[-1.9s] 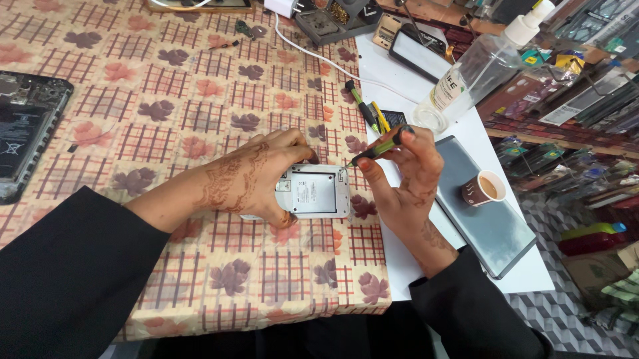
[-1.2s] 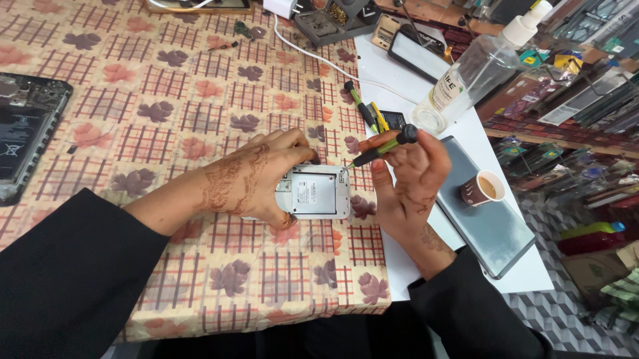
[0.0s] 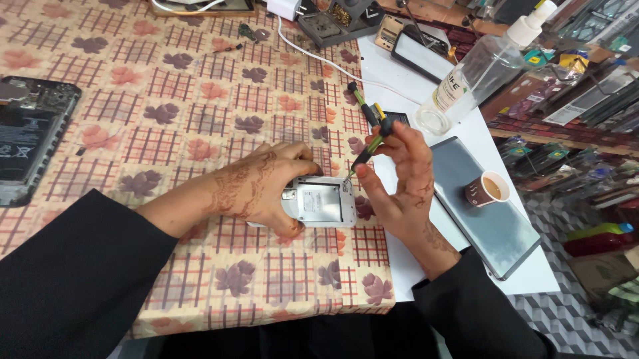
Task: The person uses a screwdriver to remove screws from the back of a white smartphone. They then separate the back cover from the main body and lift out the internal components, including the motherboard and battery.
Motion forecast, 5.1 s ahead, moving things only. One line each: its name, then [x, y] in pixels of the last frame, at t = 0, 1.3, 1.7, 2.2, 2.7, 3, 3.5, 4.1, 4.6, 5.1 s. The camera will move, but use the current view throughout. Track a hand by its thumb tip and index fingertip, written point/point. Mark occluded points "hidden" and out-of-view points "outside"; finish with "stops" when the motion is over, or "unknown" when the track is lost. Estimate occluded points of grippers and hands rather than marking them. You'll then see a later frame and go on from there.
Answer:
left hand: [292, 237]/[312, 173] [296, 234]/[319, 181] [296, 236]/[317, 186] stops
right hand: [361, 170]/[400, 128] [363, 164]/[400, 123] [364, 161]/[403, 117] [362, 163]/[395, 120] [352, 169]/[392, 125] [349, 170]/[388, 123] [369, 162]/[402, 115] [357, 162]/[395, 115] [368, 162]/[408, 112] [364, 162]/[396, 114]

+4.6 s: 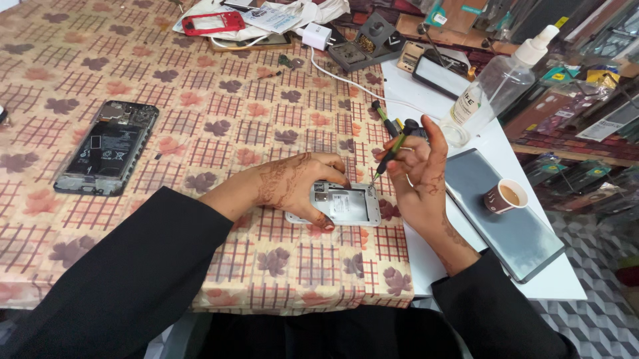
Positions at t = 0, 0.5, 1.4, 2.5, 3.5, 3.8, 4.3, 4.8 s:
black and green precision screwdriver: [391, 153] [390, 153] [388, 156] [400, 152] [406, 156] [407, 157] [403, 159] [395, 163]
left hand: [324, 232]/[343, 188] [325, 234]/[342, 188] [326, 233]/[342, 189] [331, 184]/[326, 179] [267, 159]/[277, 135] [271, 146]/[273, 135] [292, 152]/[304, 147] [322, 209]/[322, 174]
right hand: [390, 164]/[426, 119] [388, 165]/[415, 121] [379, 170]/[409, 128] [395, 165]/[441, 126] [403, 162]/[434, 123] [403, 162]/[434, 125] [399, 164]/[428, 127] [389, 171]/[418, 132]

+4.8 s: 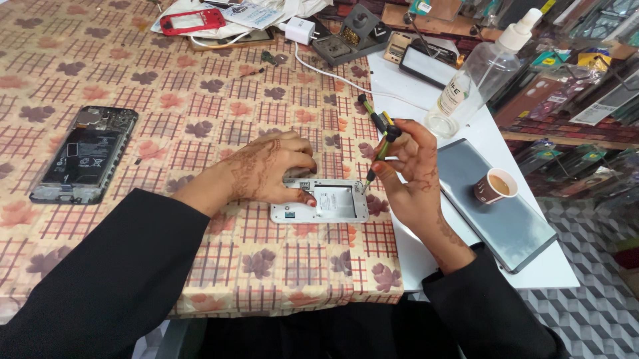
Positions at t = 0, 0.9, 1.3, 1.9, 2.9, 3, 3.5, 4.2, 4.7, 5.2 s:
right hand: [374, 166]/[400, 125] [380, 161]/[412, 117] [378, 163]/[402, 123] [390, 160]/[406, 122] [372, 169]/[397, 128] [375, 165]/[403, 122] [380, 162]/[407, 120] [373, 165]/[401, 125] [382, 163]/[408, 122] [384, 164]/[409, 126]

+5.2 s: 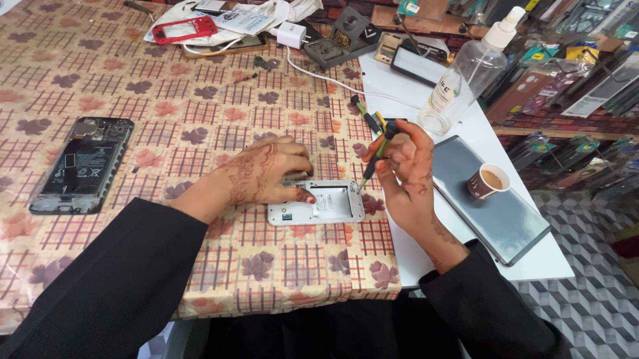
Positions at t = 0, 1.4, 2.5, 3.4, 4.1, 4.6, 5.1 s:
black and green precision screwdriver: [375, 157] [379, 161] [373, 172] [381, 183] [371, 184] stops
left hand: [307, 203]/[306, 174] [234, 145]/[250, 136] [239, 148]/[253, 141] [266, 149]/[267, 145] [330, 231]/[351, 207] [329, 232]/[353, 217] [328, 230]/[351, 218]
right hand: [376, 163]/[399, 124] [376, 163]/[401, 127] [365, 175]/[386, 138] [374, 193]/[399, 164] [374, 192]/[388, 157] [376, 191]/[390, 152] [370, 197]/[389, 158]

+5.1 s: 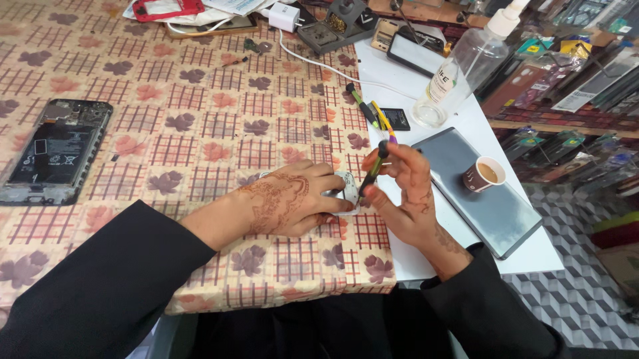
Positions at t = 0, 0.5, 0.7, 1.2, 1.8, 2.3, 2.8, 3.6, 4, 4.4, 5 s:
white smartphone: [312, 193] [311, 194] [311, 194] [310, 194] [311, 194] [310, 195] [309, 194] [309, 194] [309, 194] [309, 192] [333, 179]
black and green precision screwdriver: [370, 176] [373, 178] [373, 174] [375, 177] [379, 174] [384, 175] [381, 167] [382, 159] [380, 160] [377, 162] hidden
left hand: [324, 223]/[349, 211] [321, 220]/[348, 215] [321, 221]/[349, 214] [323, 223]/[348, 215] [322, 221]/[347, 214] [336, 215]/[347, 204] [303, 168]/[309, 168] [223, 149]/[241, 128] [241, 132]/[243, 124] [239, 138]/[238, 124] [312, 198]/[318, 161]
right hand: [369, 191]/[391, 151] [364, 188]/[396, 149] [375, 183]/[393, 141] [369, 190]/[394, 151] [379, 181]/[403, 143] [385, 183]/[417, 144] [385, 173]/[416, 138] [384, 191]/[364, 153] [337, 206]/[337, 163] [335, 220]/[334, 177] [346, 189]/[352, 170]

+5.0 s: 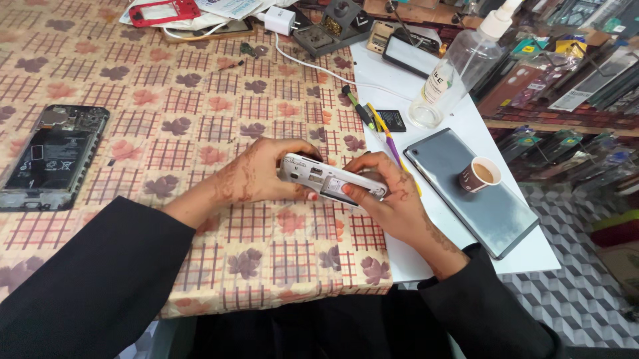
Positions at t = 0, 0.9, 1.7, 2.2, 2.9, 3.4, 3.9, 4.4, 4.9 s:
white smartphone: [332, 181] [339, 178] [339, 175] [338, 176] [335, 172] [340, 167] [339, 166] [342, 165] [338, 167]
left hand: [312, 200]/[318, 163] [328, 185]/[317, 152] [333, 179]/[313, 139] [332, 180]/[303, 129] [330, 176]/[286, 116] [315, 187]/[328, 123] [311, 192]/[323, 118] [325, 194]/[325, 117] [328, 174]/[306, 121]
right hand: [346, 190]/[352, 171] [347, 183]/[353, 168] [348, 177]/[358, 162] [347, 180]/[363, 166] [339, 185]/[349, 154] [346, 181]/[355, 153] [349, 183]/[354, 155] [351, 178]/[358, 157] [345, 177]/[361, 151]

